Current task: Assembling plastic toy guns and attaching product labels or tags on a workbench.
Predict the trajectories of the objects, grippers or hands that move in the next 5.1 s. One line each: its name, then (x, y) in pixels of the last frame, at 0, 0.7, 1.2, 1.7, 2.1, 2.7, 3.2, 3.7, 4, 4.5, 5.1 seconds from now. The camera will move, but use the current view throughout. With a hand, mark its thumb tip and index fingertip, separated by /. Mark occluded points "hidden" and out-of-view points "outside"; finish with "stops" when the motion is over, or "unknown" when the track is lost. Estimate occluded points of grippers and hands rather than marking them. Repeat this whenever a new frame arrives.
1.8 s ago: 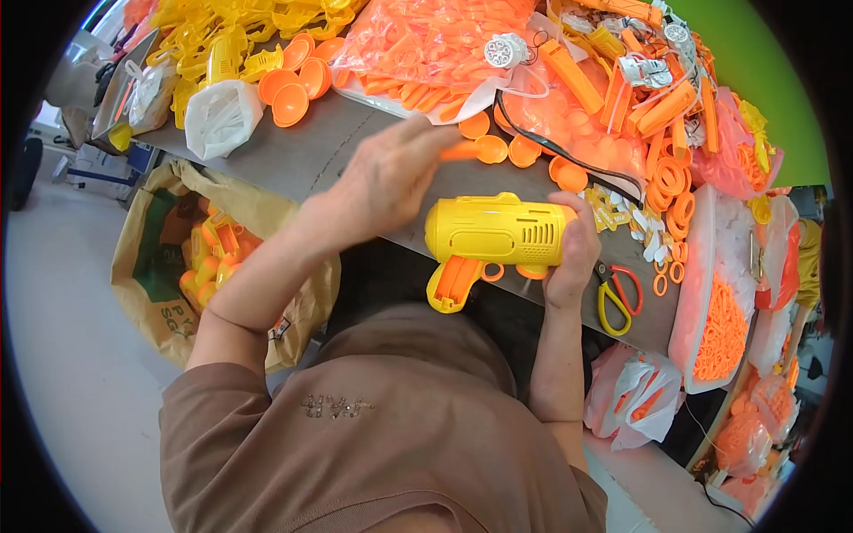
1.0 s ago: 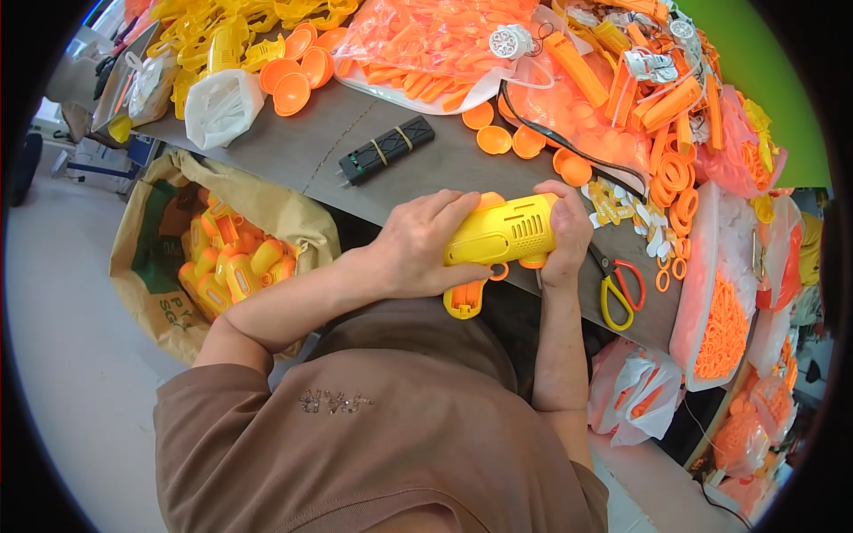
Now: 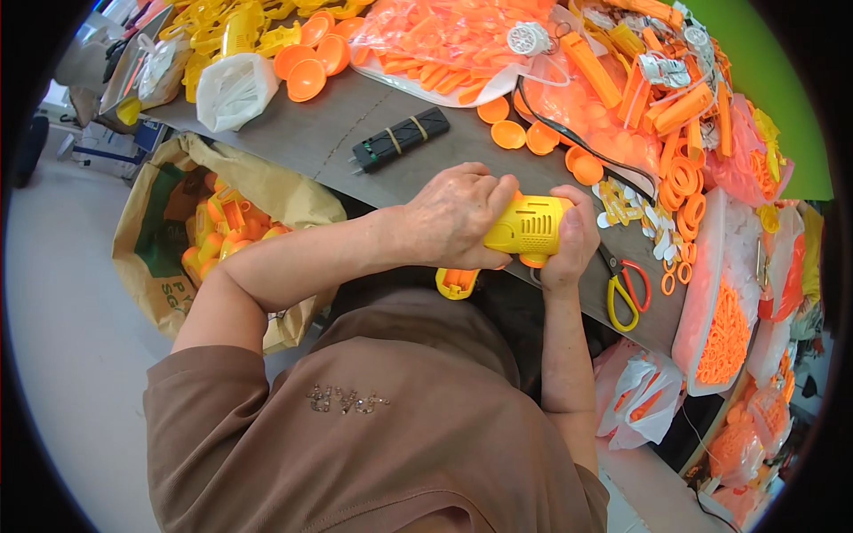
yellow toy bubble gun: (513, 227) (538, 222) (557, 219) (528, 265) (464, 349) (477, 274) (457, 161) (472, 130) (484, 142) (481, 152) (476, 164)
orange top sight strip: (514, 197) (547, 190) (581, 183) (542, 228) (474, 327) (465, 237) hidden hidden hidden hidden hidden
large orange dome cap: (307, 80) (315, 78) (486, 160) (433, 257) (399, 321) (399, 286) (406, 224) (452, 198) (463, 211) (458, 226) (436, 243)
small orange dome cap: (577, 159) (577, 159) (577, 159) (577, 159) (577, 159) (577, 159) (583, 162) (604, 206) (562, 227) (558, 252) (533, 280)
left hand: (496, 261)/(513, 186) (311, 68)/(301, 58) (492, 164)/(486, 137) (486, 208)/(522, 200) (479, 247)/(504, 306) (470, 301)/(505, 253) (441, 185)/(465, 142) (464, 140)/(477, 113) (477, 150)/(488, 124) (471, 164)/(486, 135) (459, 187)/(482, 143)
right hand: (577, 213)/(554, 193) (614, 232)/(591, 209) (643, 259)/(624, 223) (613, 300)/(604, 258) (503, 400)/(536, 344) (546, 241)/(539, 232) (573, 166)/(597, 155) (591, 222)/(611, 186) (539, 250)/(573, 207) (532, 270)/(564, 224) (533, 292)/(554, 226)

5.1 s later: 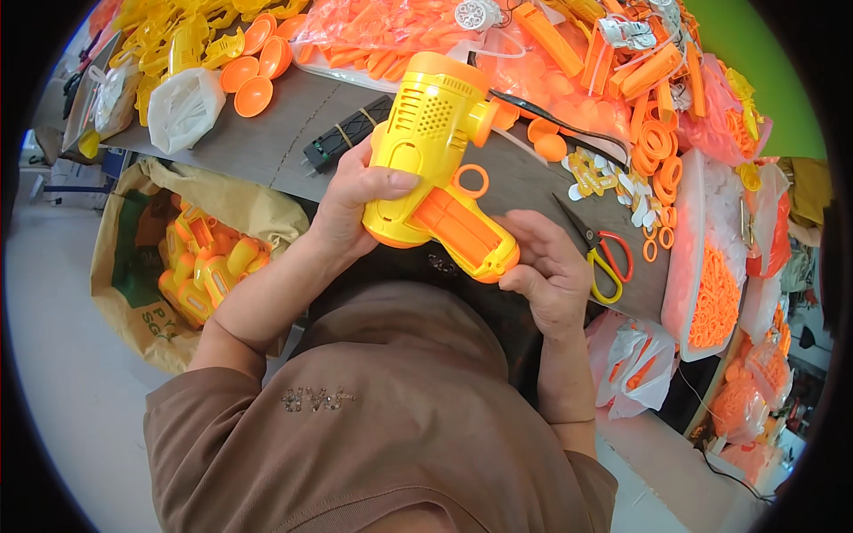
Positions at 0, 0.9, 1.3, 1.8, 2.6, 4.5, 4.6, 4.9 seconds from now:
yellow toy bubble gun: (426, 151) (430, 193) (460, 207) (487, 197) (496, 170) stops
large orange dome cap: (392, 240) (384, 239) (381, 238) (426, 179) (436, 148) stops
small orange dome cap: (501, 265) (483, 326) (433, 322) (408, 259) (425, 242) stops
left hand: (408, 179)/(431, 128) (404, 227)/(437, 171) (450, 218)/(470, 187) (445, 210)/(449, 148) (448, 180)/(446, 127) (563, 61)/(596, 66) stops
right hand: (502, 278)/(518, 206) (479, 334)/(479, 280) (575, 199)/(576, 153) (564, 188)/(567, 179) (733, 239)/(732, 236) (772, 229)/(769, 226) (775, 227)/(772, 224) (773, 187)/(767, 184)

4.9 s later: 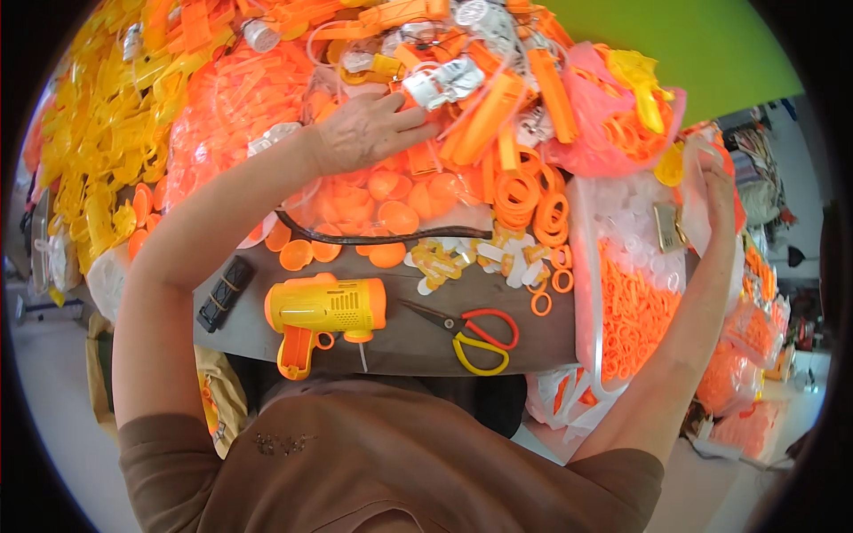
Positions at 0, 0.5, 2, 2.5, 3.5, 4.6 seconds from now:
orange battery holder with wired motor: (356, 141) (356, 141) (322, 55) (207, 65) (120, 138) (192, 178)
left hand: (393, 140)/(432, 127) (359, 102)/(386, 90) (316, 100)/(319, 53) (191, 66)/(211, 49) (108, 170)/(109, 143) (185, 203)/(179, 172)
right hand: (707, 163)/(699, 160) (669, 141)/(679, 123) (668, 120)/(666, 114) (658, 120)/(659, 112) (676, 131)/(681, 122) (734, 181)/(732, 173)

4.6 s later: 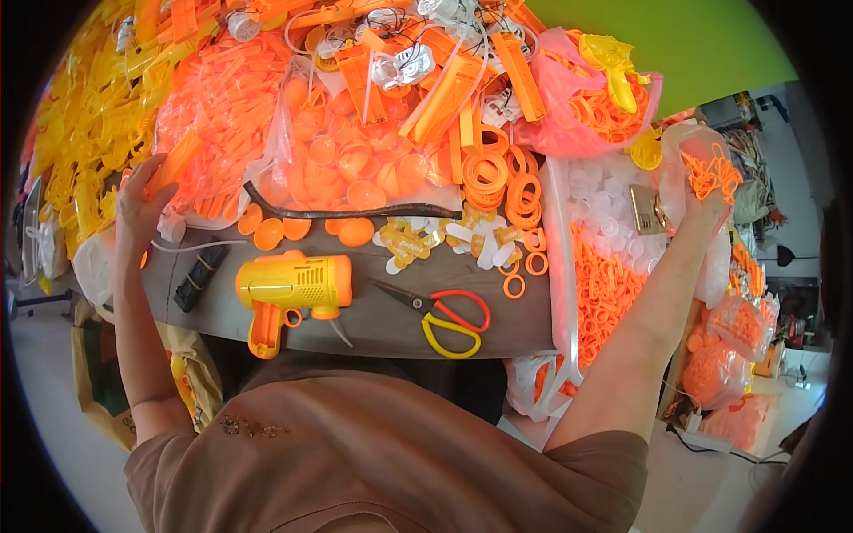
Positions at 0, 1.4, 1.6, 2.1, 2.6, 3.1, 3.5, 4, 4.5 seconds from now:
orange battery holder with wired motor: (173, 164) (176, 199) (172, 203) (169, 210) stops
bunch of orange oval loops: (710, 173) (315, 139) (313, 141) (329, 135) stops
left hand: (166, 188)/(161, 158) (170, 212)/(153, 183) (167, 212)/(149, 185) (326, 100)/(321, 55) (313, 116)/(324, 82) (235, 201)/(234, 169) (197, 224)/(196, 200) (205, 252)/(199, 230) (253, 299)/(241, 269)
right hand: (717, 166)/(715, 159) (317, 91)/(326, 75) (315, 91)/(314, 73) (294, 68)/(305, 23) (557, 82)/(554, 71) (659, 163)/(670, 160) (687, 161)/(693, 153) (600, 186)/(615, 183) (614, 175)/(623, 176)

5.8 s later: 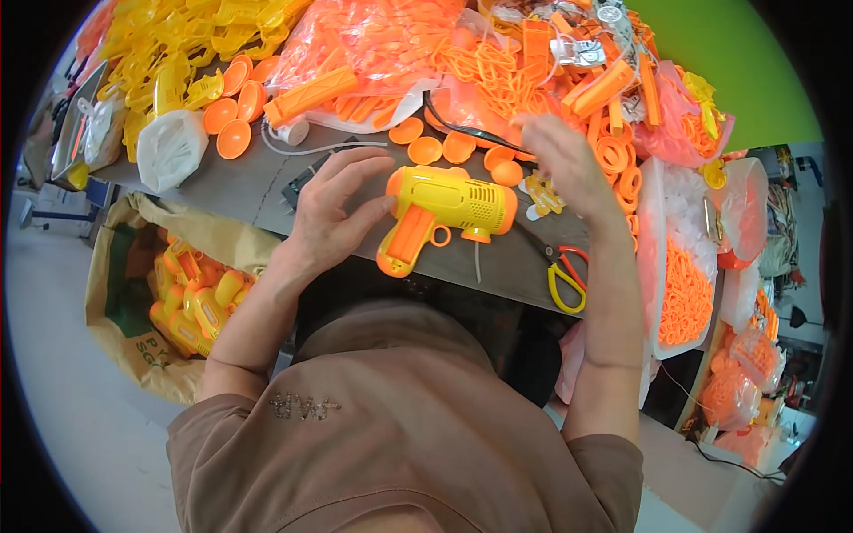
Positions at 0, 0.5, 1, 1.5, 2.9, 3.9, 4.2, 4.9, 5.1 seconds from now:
yellow toy bubble gun: (449, 201) (419, 207) (413, 207) (416, 208) (454, 207) (454, 207) (454, 207) (447, 204) (446, 205)
yellow Bubble label plate: hidden hidden hidden hidden (544, 200) (461, 253) (518, 204) (484, 205) (471, 205)
yellow Bubble label plate: hidden hidden hidden hidden (542, 193) (437, 275) (438, 268) hidden hidden
left hand: (388, 204)/(390, 163) (422, 211)/(426, 169) (421, 213)/(427, 167) (413, 197)/(422, 173) (504, 207)/(506, 171) (460, 243)/(432, 265) (430, 268)/(428, 267) (390, 246)/(380, 236) (389, 247)/(378, 236)
right hand: (525, 134)/(514, 126) (443, 206)/(435, 175) (435, 204)/(430, 178) (431, 215)/(433, 183) (556, 203)/(554, 196) (463, 275)/(472, 259) (527, 223)/(541, 191) (499, 220)/(508, 179) (484, 218)/(487, 177)

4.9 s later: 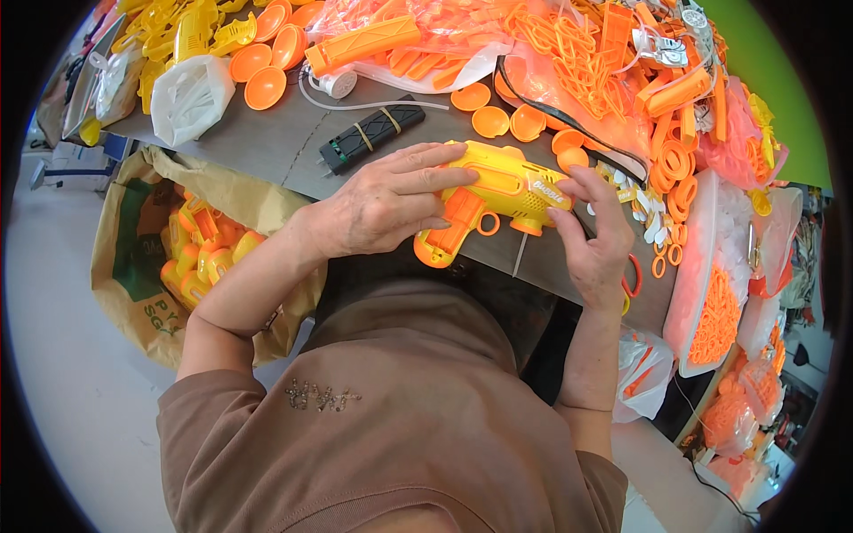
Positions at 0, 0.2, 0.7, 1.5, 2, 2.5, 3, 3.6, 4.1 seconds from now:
yellow toy bubble gun: (504, 184) (503, 185) (496, 187) (494, 188) (506, 207) (555, 205) (511, 185) stops
large orange dome cap: hidden hidden hidden hidden (445, 199) (505, 195) (579, 194) (570, 194) hidden
small orange dome cap: (431, 260) (430, 260) (432, 262) (428, 263) (442, 283) (486, 278) (540, 273) (534, 274) (533, 276)
orange oval loop: (496, 181) (495, 182) (500, 187) (495, 190) (499, 210) hidden hidden hidden hidden
yellow Bubble label plate: (548, 192) (534, 190) (502, 186) (498, 190) (500, 210) hidden hidden hidden hidden
yellow Bubble label plate: hidden hidden hidden hidden (473, 240) (411, 150) hidden hidden hidden
left hand: (439, 225)/(429, 212) (438, 225)/(427, 213) (442, 227)/(431, 214) (438, 223)/(426, 215) (453, 240)/(440, 239) (385, 151)/(394, 168) (451, 215)/(443, 202) (475, 234)/(475, 214) (477, 235)/(469, 222)
right hand: (560, 210)/(578, 168) (545, 206)/(558, 162) (518, 202)/(529, 157) (511, 227)/(523, 183) (539, 221)/(569, 188) (476, 198)/(470, 155) (621, 119)/(627, 108) (589, 180)/(591, 155) (546, 213)/(533, 179)

